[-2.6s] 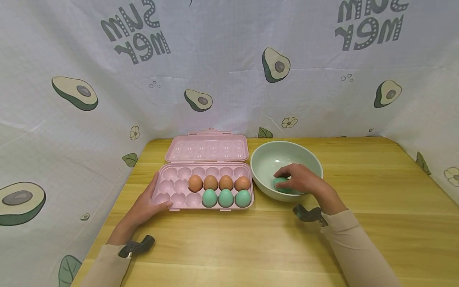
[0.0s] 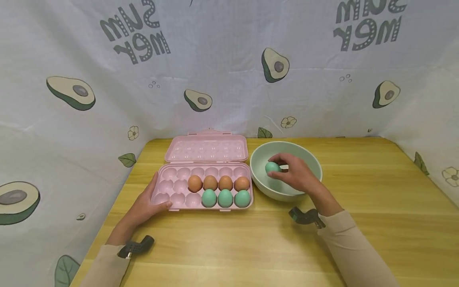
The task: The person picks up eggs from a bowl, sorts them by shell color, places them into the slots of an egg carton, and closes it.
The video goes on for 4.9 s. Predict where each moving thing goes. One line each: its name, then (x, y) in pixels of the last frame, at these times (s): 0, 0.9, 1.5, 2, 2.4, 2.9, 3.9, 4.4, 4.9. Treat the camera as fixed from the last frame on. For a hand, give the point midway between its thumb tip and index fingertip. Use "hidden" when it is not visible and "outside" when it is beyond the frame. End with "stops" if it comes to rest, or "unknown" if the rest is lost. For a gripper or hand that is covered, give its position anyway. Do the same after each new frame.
mint green egg: (273, 169) (258, 164) (239, 167) (219, 173) (207, 179) (197, 183) (193, 192) (192, 196) (191, 198)
right hand: (278, 169) (265, 163) (245, 165) (225, 172) (213, 177) (202, 182) (197, 193) (197, 196) (197, 197)

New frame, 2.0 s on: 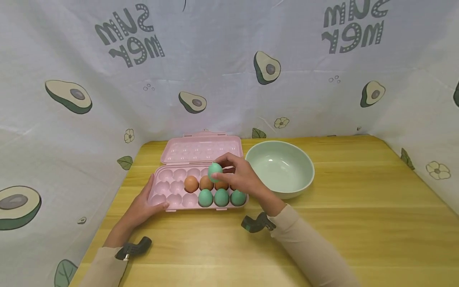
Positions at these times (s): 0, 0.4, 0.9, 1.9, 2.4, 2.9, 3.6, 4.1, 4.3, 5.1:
mint green egg: (215, 172) (203, 178) (193, 183) (190, 191) (189, 195) stops
right hand: (221, 171) (209, 177) (198, 181) (194, 192) (194, 195) (194, 197) (194, 196) (194, 191) (200, 182) (239, 120)

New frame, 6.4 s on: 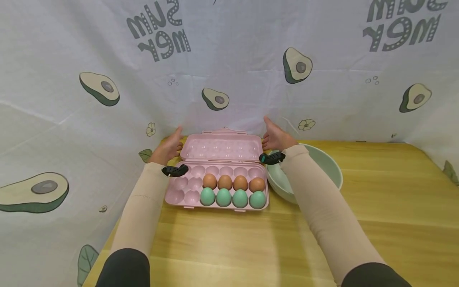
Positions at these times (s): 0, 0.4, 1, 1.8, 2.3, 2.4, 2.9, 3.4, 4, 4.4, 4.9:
pink plastic egg carton: (219, 168) (220, 168) (219, 163) (220, 157) (219, 158) (218, 158) (216, 161) (213, 169) (213, 178) stops
left hand: (189, 132) (192, 131) (191, 123) (185, 113) (178, 116) (177, 116) (172, 119) (170, 128) (179, 165) (189, 187) (194, 197)
right hand: (274, 126) (274, 127) (276, 119) (279, 109) (278, 110) (276, 111) (275, 113) (269, 128) (250, 170) (242, 193) (242, 201)

